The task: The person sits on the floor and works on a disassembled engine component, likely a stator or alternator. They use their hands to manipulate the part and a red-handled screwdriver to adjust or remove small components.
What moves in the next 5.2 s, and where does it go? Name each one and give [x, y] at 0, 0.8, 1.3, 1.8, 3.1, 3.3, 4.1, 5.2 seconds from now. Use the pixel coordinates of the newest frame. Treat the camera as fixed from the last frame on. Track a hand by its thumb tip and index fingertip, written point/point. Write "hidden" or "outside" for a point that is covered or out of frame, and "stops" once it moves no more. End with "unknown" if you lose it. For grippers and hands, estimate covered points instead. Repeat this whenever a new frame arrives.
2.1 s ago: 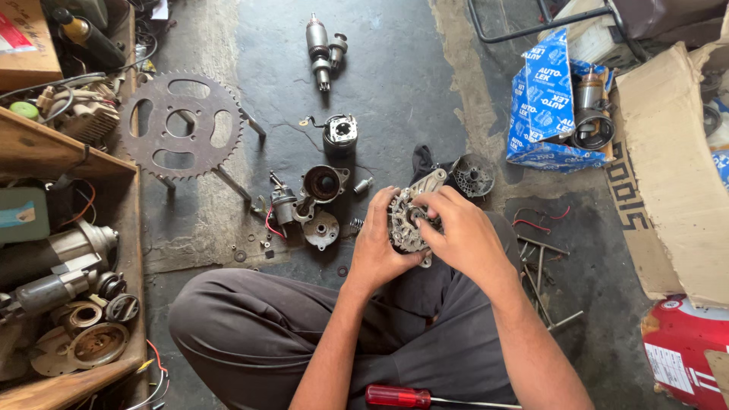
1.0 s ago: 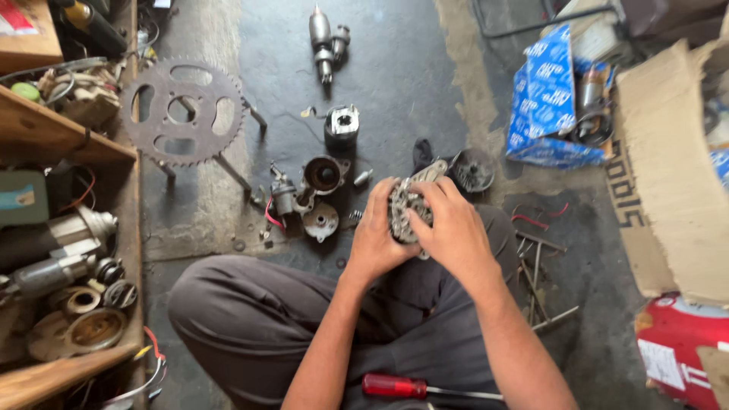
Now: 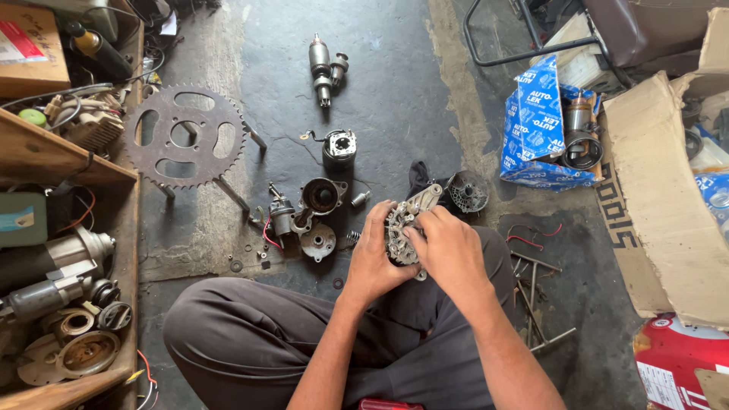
silver alternator body: [407, 232] [406, 233] [406, 232] [405, 232] [407, 233] [411, 230] [374, 255] [373, 241]
left hand: [417, 264]/[390, 202] [419, 265]/[390, 202] [417, 263]/[389, 202] [419, 263]/[391, 201] [425, 266]/[390, 199] [428, 257]/[392, 200] [327, 251]/[362, 226] [327, 227]/[357, 206]
right hand: [408, 229]/[419, 224] [412, 234]/[417, 226] [408, 230]/[419, 224] [409, 229]/[420, 227] [418, 236]/[414, 222] [445, 238]/[447, 222] [386, 307]/[421, 286] [378, 287]/[410, 255]

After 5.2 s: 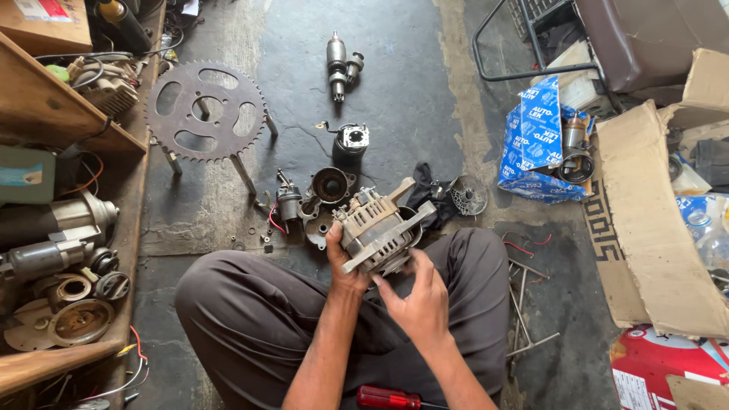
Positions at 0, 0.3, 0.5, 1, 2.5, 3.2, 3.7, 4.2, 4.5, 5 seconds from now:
silver alternator body: [377, 232] [373, 232] [375, 231] [378, 233] [416, 225] [408, 224] [411, 224] [419, 223] stops
left hand: [333, 215]/[363, 198] [329, 217]/[363, 200] [331, 215]/[359, 197] [335, 215]/[367, 199] [432, 250]/[405, 194] [403, 261]/[390, 187] [421, 252]/[387, 197] [428, 252]/[394, 198] stops
right hand: [379, 278]/[413, 248] [414, 254]/[409, 253] [379, 279]/[409, 251] [382, 288]/[418, 254] [438, 238]/[420, 253] [433, 251]/[440, 238] [432, 224]/[437, 220] [442, 225]/[448, 211] [442, 231]/[440, 220] [447, 231]/[436, 219]

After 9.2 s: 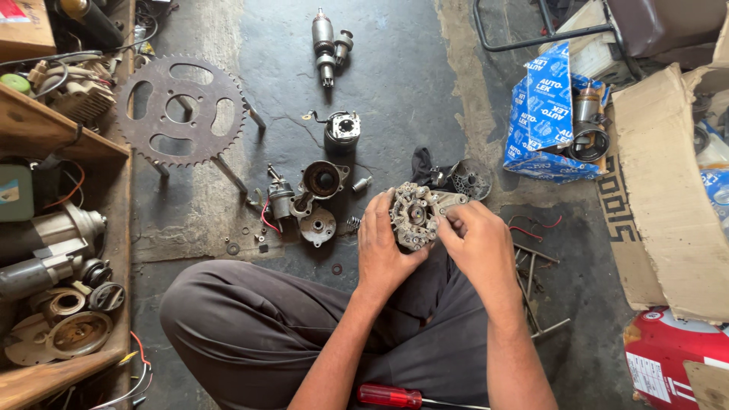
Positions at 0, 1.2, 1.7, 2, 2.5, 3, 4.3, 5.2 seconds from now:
right hand: [439, 219]/[448, 215] [441, 217]/[453, 216] [440, 225]/[444, 205] [440, 216]/[449, 212] [475, 196]/[472, 188] [433, 201]/[436, 193] [439, 209]/[438, 185] [431, 199]/[437, 191]

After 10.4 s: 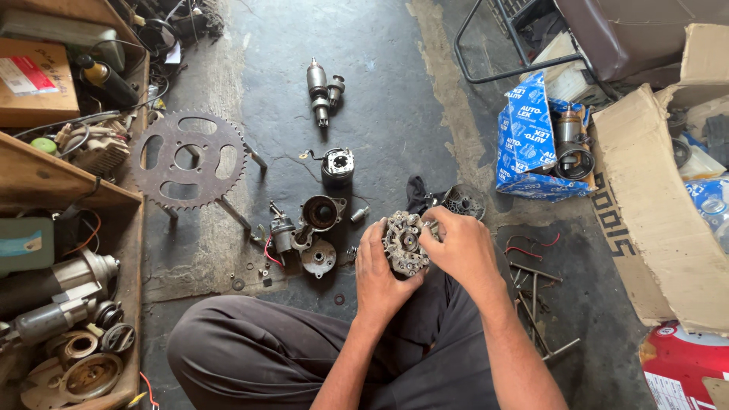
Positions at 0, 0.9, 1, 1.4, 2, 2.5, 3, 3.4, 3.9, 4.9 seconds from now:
small brush holder: [432, 199] [432, 199] [432, 199] [432, 199] [432, 199] [432, 199] [432, 195] [457, 223] [431, 249] [431, 233]
left hand: [423, 269]/[381, 220] [413, 276]/[410, 209] [414, 277]/[410, 209] [414, 276]/[411, 209] [415, 275]/[411, 208] [412, 275]/[410, 210] [411, 281]/[408, 214] [415, 263]/[405, 210] [417, 257]/[413, 245] [417, 278]/[412, 224]
right hand: [422, 228]/[426, 218] [422, 225]/[430, 216] [425, 227]/[430, 215] [422, 222]/[434, 219] [431, 225]/[427, 214] [478, 177]/[469, 183] [415, 194]/[427, 180] [453, 231]/[461, 207] [440, 252]/[440, 238] [438, 232]/[435, 232]

